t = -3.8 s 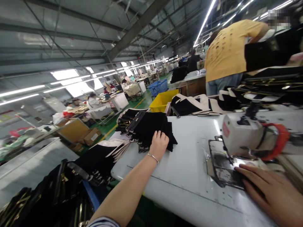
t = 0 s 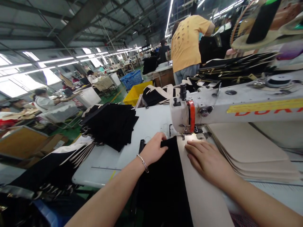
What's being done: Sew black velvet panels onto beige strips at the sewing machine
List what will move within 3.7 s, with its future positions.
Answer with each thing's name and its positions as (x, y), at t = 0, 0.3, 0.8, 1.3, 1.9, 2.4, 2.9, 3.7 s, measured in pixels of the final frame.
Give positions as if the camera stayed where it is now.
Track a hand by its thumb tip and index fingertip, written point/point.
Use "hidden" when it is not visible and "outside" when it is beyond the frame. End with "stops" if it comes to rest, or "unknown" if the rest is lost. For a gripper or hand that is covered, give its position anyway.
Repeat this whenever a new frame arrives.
black velvet zipper panel: (163, 186) (171, 189) (172, 185) (173, 184) (169, 175) (170, 172) (166, 152) (166, 130)
beige fabric strip: (199, 189) (205, 191) (205, 187) (206, 185) (203, 178) (204, 175) (198, 158) (194, 141)
left hand: (168, 145)/(168, 140) (179, 144)/(181, 141) (180, 139)/(181, 140) (183, 149)/(185, 144) outside/(197, 213) (191, 200)/(198, 182) (190, 195)/(196, 187) (182, 159)/(187, 156)
right hand: (191, 156)/(186, 147) (189, 157)/(185, 145) (188, 158)/(185, 143) (190, 157)/(186, 144) outside/(200, 201) unknown

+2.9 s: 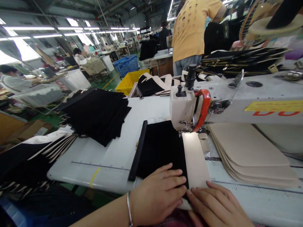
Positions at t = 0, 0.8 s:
black velvet zipper panel: (160, 151) (161, 126)
beige fabric strip: (195, 159) (191, 139)
left hand: (183, 201)/(190, 190) (176, 158)/(182, 155)

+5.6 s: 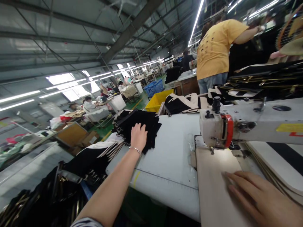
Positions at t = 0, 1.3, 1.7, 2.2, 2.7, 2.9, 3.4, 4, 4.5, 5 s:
black velvet zipper panel: (143, 126) (193, 201) (202, 203) (201, 201) (200, 201) (199, 195) (197, 194) (195, 176) (194, 155) (191, 141)
beige fabric strip: hidden (241, 222) (253, 226) (251, 220) (248, 221) (242, 205) (245, 207) (237, 188) (231, 170) (228, 159)
left hand: (149, 133)/(150, 129) (202, 160)/(206, 155) (209, 156)/(213, 157) (209, 160)/(216, 160) (214, 181)/(219, 174) outside/(233, 226) outside (224, 217)/(231, 200) (216, 201)/(226, 199) (210, 172)/(218, 171)

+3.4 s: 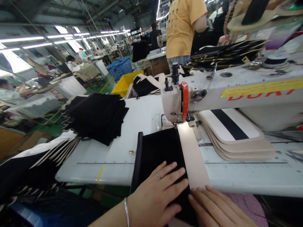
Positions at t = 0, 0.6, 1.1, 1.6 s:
black velvet zipper panel: (161, 168) (159, 153) (159, 134) (157, 121)
beige fabric strip: (195, 165) (191, 153) (188, 139) (185, 130)
left hand: (181, 210)/(190, 185) (181, 179)/(186, 163) (176, 168)/(183, 163) (172, 146)/(178, 143)
right hand: (208, 219)/(191, 202) (194, 197)/(186, 181) (189, 175)/(182, 159) (184, 154)/(180, 142)

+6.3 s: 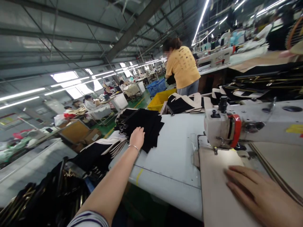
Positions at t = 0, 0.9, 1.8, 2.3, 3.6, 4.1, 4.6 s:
black velvet zipper panel: (145, 126) (143, 127) (177, 184) (204, 202) (202, 200) (201, 196) (201, 183)
beige strip with black and white side: hidden (230, 198) (238, 216) (258, 224) (253, 222) (250, 213) (245, 197)
left hand: (146, 133)/(146, 128) (141, 123)/(141, 123) (174, 140)/(171, 139) (214, 158)/(215, 158) (219, 196)/(224, 181) outside (223, 196)/(231, 183)

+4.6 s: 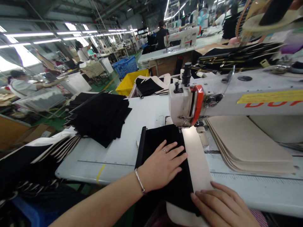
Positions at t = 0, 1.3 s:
black velvet zipper panel: (165, 164) (160, 120)
beige strip with black and white side: (198, 165) (191, 135)
left hand: (182, 170)/(189, 157) (175, 146)/(182, 144)

